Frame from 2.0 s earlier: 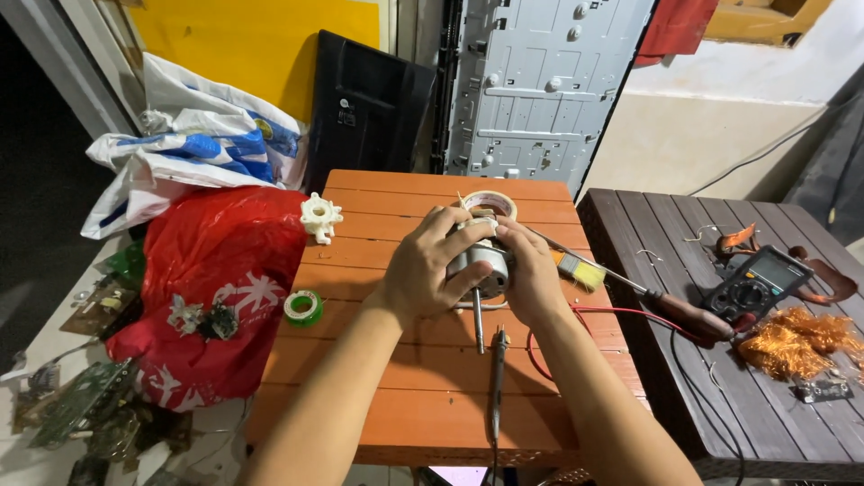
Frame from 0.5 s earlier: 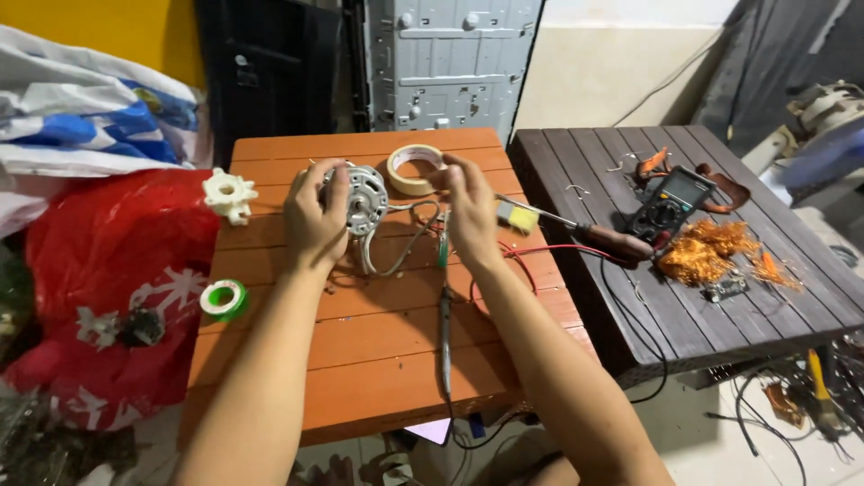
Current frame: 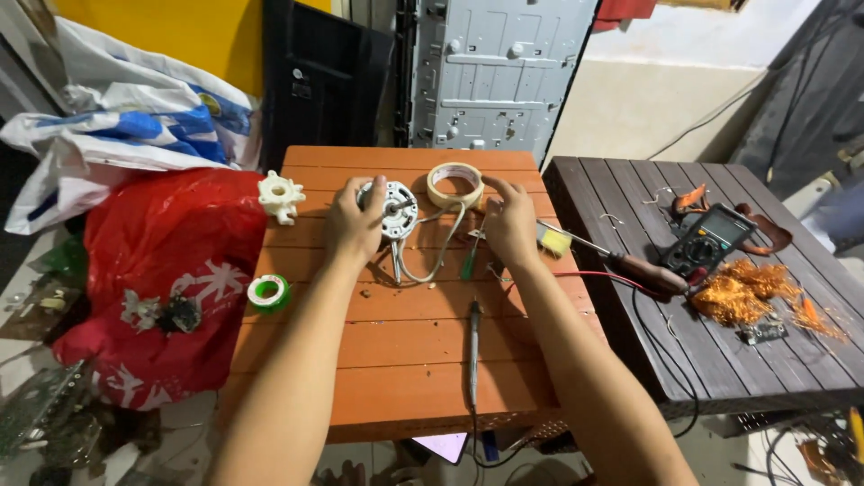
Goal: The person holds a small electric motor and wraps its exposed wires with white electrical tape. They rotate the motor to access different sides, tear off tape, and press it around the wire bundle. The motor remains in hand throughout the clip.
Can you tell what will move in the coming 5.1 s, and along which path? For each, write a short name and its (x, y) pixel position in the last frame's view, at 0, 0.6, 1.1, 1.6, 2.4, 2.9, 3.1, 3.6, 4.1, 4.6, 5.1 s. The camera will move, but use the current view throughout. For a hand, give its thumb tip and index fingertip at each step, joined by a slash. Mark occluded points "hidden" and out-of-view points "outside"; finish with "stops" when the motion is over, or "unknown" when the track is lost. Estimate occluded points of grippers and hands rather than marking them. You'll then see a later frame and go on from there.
small silver electric motor: (389, 212) (377, 206) (380, 205) (355, 198) stops
roll of off-white tape: (455, 186) (460, 152) (488, 155) (476, 161) (449, 176) (437, 160) (441, 165) (455, 177) (447, 198) (430, 194) (423, 216)
left hand: (386, 179)/(379, 188) (372, 181)/(358, 186) (372, 172)/(357, 168) (411, 185)/(393, 148) (458, 220)/(455, 209) (433, 195)/(437, 185) (446, 202)/(407, 162) (457, 207)/(437, 178) (467, 219)/(445, 188) (451, 203)/(433, 178) (406, 172)/(409, 171)
right hand: (492, 201)/(482, 177) (458, 192)/(471, 176) (532, 171)/(501, 174) (508, 173)/(471, 191) (501, 178)/(500, 135) (454, 195)/(458, 172) (478, 188)/(476, 153) (488, 184)/(498, 140) (471, 184)/(469, 155) (456, 185)/(451, 175) (454, 210)/(454, 173)

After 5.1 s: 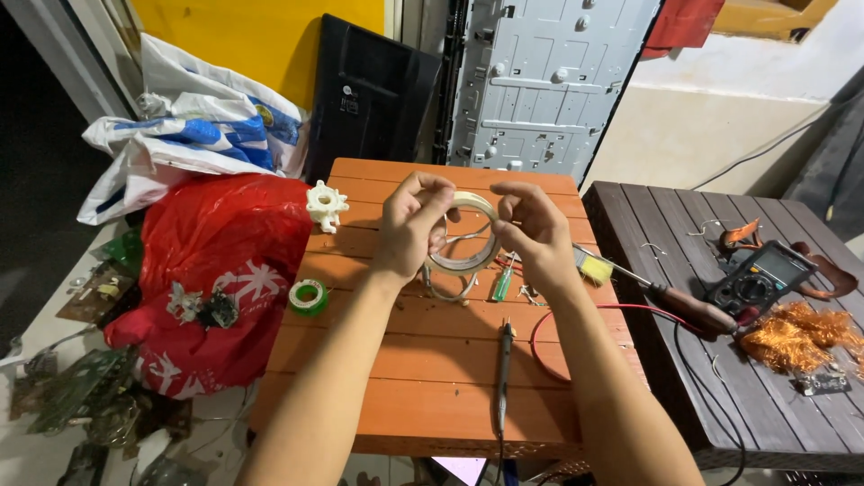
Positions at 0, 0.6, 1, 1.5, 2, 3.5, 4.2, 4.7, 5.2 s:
roll of off-white tape: (463, 232) (457, 243) (452, 255) (440, 237) (465, 248) (507, 246) (503, 246) (493, 239) (488, 230)
left hand: (451, 189)/(453, 188) (447, 187)/(453, 198) (457, 197)/(459, 210) (428, 178)/(443, 189) (457, 184)/(475, 196) (516, 277)/(509, 265) (524, 279)/(500, 272) (519, 252)/(505, 258) (514, 259)/(505, 250)
right hand: (495, 228)/(496, 192) (499, 223)/(490, 206) (491, 237)/(492, 232) (506, 214)/(497, 186) (506, 211)/(495, 217) (552, 194)/(546, 198) (542, 242)/(543, 231) (545, 236)/(545, 226) (566, 238)/(562, 224)

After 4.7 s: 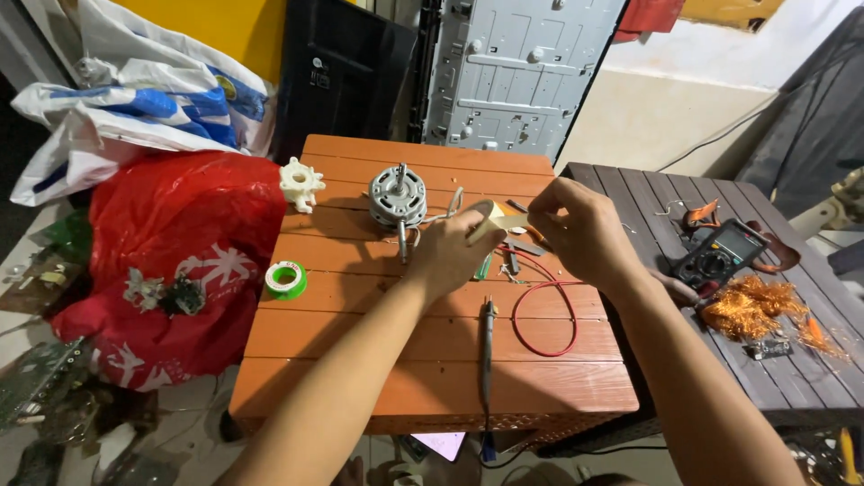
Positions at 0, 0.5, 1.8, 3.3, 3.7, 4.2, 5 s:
roll of off-white tape: (479, 223) (474, 214) (455, 198) (464, 184) (470, 189) (461, 199) (456, 198)
left hand: (506, 236)/(490, 242) (499, 243)/(491, 234) (491, 223)/(471, 222) (471, 215)/(478, 206) (477, 221)/(486, 213) (484, 235)/(473, 223) (484, 224)/(478, 216)
right hand: (531, 220)/(532, 211) (550, 222)/(546, 208) (514, 227)/(502, 216) (510, 214)/(529, 179) (503, 217)/(513, 183) (514, 223)/(513, 198) (494, 229)/(501, 216)

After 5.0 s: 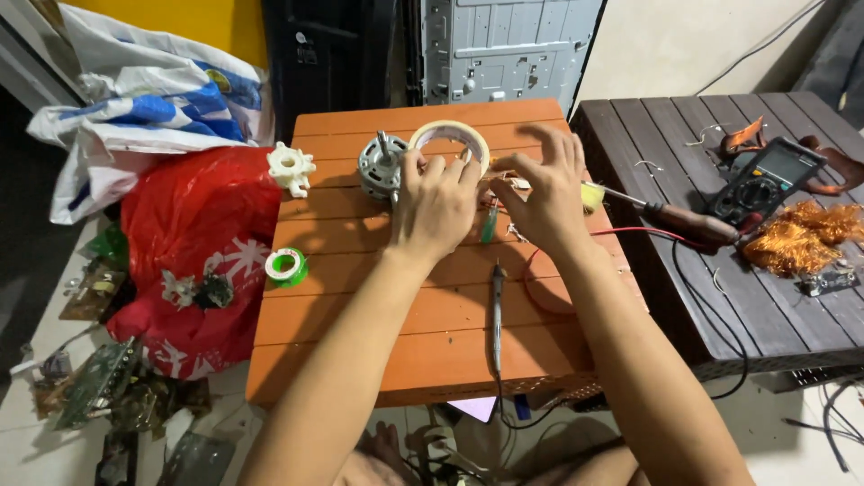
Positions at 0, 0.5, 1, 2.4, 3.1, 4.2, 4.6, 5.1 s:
roll of off-white tape: (448, 153) (467, 158) (487, 163) (424, 138) (449, 116) (500, 51) (547, 110) (528, 117)
strip of off-white tape: hidden hidden hidden (519, 171) (540, 169) hidden hidden (712, 244)
right hand: (494, 181)/(499, 166) (505, 186)/(508, 177) (517, 185)/(507, 169) (569, 184)/(572, 182) (604, 193)/(599, 175) (547, 99)/(555, 100) (579, 119)/(580, 125) (754, 209)/(758, 188)

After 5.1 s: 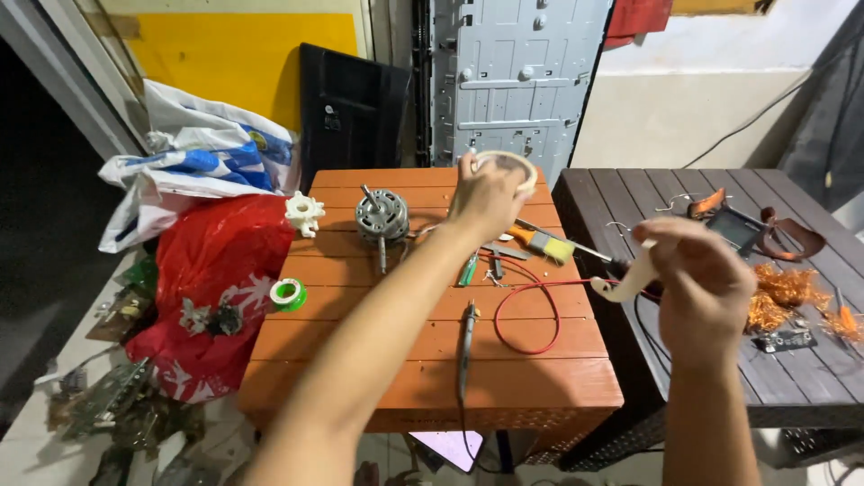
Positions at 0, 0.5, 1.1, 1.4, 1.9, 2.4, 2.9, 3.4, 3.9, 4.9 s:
small silver electric motor: (382, 216) (382, 216) (369, 202) (372, 188) (383, 189) (398, 194) (403, 198) (406, 199) stops
roll of off-white tape: (502, 175) (497, 208) stops
strip of off-white tape: (629, 279) (620, 296) (469, 256) (445, 238) (432, 249) (440, 240) (449, 243) stops
left hand: (526, 186)/(525, 179) (406, 165)/(398, 166) (400, 209)/(371, 196) (370, 163)/(385, 176) (396, 174)/(382, 182) (416, 188)/(391, 182) (434, 202)/(402, 185) (442, 210)/(408, 187) stops
right hand: (659, 251)/(658, 234) (629, 255)/(627, 236) (453, 223)/(449, 204) (445, 223)/(443, 196) (438, 229)/(432, 208) (444, 221)/(444, 187) (448, 213)/(445, 189) (445, 214)/(444, 192) (441, 216)/(442, 190) (444, 192)/(447, 187)

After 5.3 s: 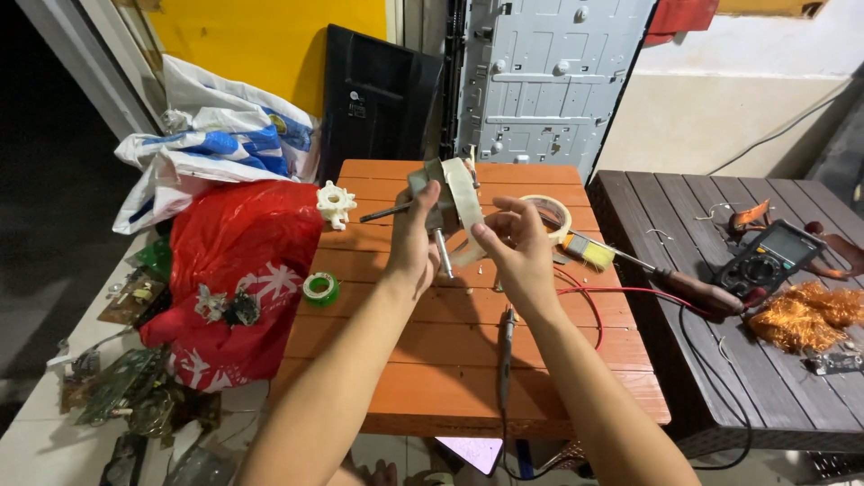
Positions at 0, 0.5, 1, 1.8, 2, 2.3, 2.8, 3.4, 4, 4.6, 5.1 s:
small silver electric motor: (441, 197) (445, 198) (444, 197) (445, 204) (451, 208) (456, 211) (455, 212) (468, 219) stops
strip of off-white tape: (468, 211) (467, 212) (462, 207) (457, 210) (455, 215) (456, 216) (453, 216) (460, 221) (476, 225) stops
left hand: (440, 173)/(432, 177) (425, 172)/(444, 178) (410, 164)/(443, 178) (406, 169)/(438, 182) (415, 174)/(447, 185) (423, 178)/(456, 191) (428, 179)/(458, 189) (442, 177)/(468, 192) (452, 181)/(478, 199) (450, 181)/(481, 196) (445, 193)/(469, 180)
right hand: (474, 229)/(496, 200) (472, 238)/(477, 220) (471, 244)/(473, 233) (476, 238)/(482, 231) (478, 239)/(485, 231) (480, 237)/(489, 232) (484, 238)/(490, 230) (499, 234)/(497, 231) (504, 238)/(507, 243) (513, 221)/(508, 230) (514, 217)/(503, 216)

